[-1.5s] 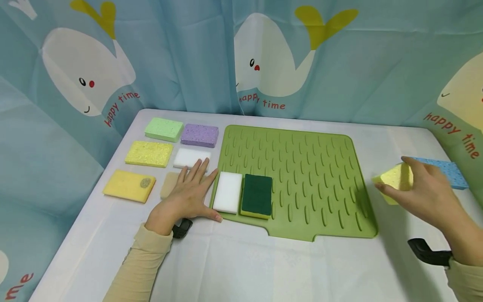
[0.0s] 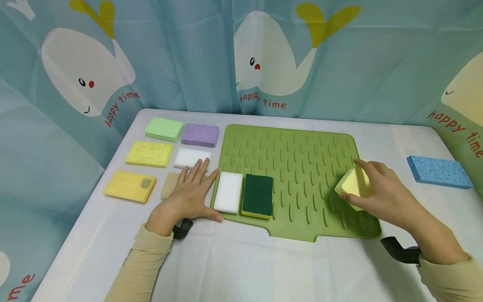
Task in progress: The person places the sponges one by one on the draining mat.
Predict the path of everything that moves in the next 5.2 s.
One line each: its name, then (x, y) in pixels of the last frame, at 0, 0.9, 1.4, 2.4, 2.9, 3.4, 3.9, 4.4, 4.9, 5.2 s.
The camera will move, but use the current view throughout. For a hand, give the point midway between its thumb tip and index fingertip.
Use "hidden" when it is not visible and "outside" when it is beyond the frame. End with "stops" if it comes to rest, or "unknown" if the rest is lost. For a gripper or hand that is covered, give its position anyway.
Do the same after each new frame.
pale yellow sponge: (355, 186) (332, 186) (323, 186) (300, 194) (291, 199) stops
right hand: (356, 177) (333, 184) (322, 184) (301, 193) (292, 198) (291, 199) (290, 199) (291, 198) (306, 184) (319, 177)

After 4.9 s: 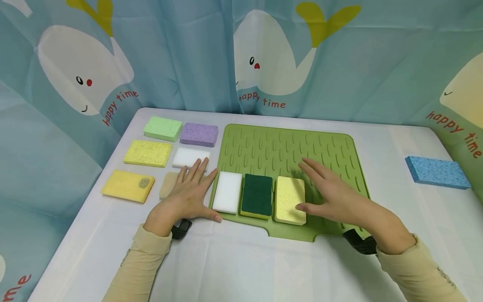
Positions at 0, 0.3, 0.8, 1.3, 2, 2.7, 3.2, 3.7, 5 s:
right hand: (306, 184) (318, 177) (345, 171) (358, 172) (388, 169) (424, 167) (439, 166) (438, 171) (436, 166)

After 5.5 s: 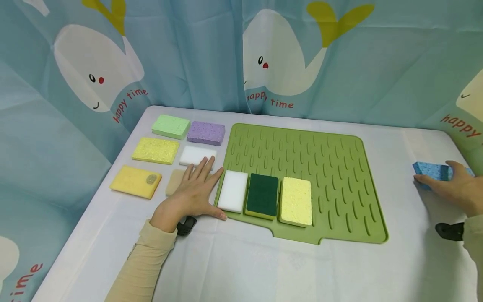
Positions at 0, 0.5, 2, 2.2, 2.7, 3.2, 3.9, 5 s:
blue sponge: hidden hidden (416, 169) (405, 169) (381, 169) (365, 175) (351, 186) (334, 203)

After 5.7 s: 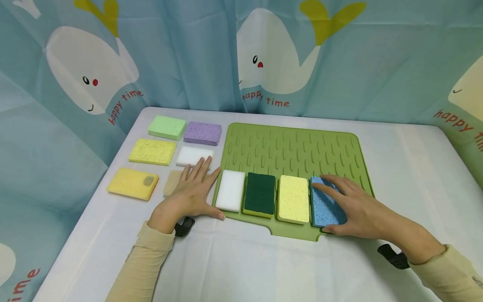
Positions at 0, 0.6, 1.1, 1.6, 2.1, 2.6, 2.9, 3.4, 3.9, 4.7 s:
white sponge: (230, 190) (230, 190) (230, 190) (230, 190) (230, 190) (233, 186) (234, 187) (239, 189) (244, 191) (257, 195)
right hand: (326, 207) (328, 206) (361, 202) (378, 207) stops

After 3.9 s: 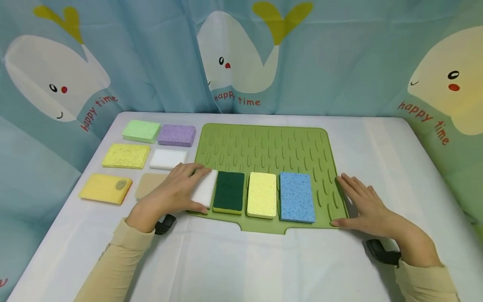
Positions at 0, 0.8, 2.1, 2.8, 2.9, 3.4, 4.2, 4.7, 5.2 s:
beige sponge: (152, 185) (152, 185) (161, 184) (161, 178) (163, 176) (175, 170) (215, 162) (239, 164) (269, 171)
left hand: (218, 190) (193, 177) (175, 182) (177, 176) (180, 175) (191, 175) (233, 163) (257, 164) (288, 172)

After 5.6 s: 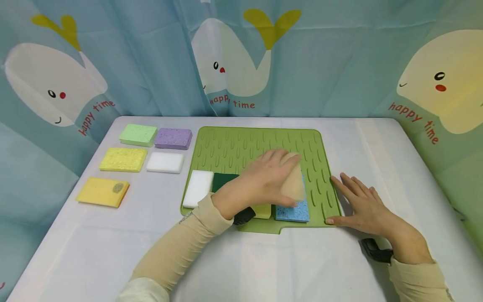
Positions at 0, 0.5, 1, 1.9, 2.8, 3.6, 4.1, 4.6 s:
beige sponge: (291, 178) (315, 183) (338, 197) (335, 198) (326, 197) stops
left hand: (307, 180) (332, 187) (354, 201) (346, 199) (328, 184) (259, 156) (224, 152) (198, 151)

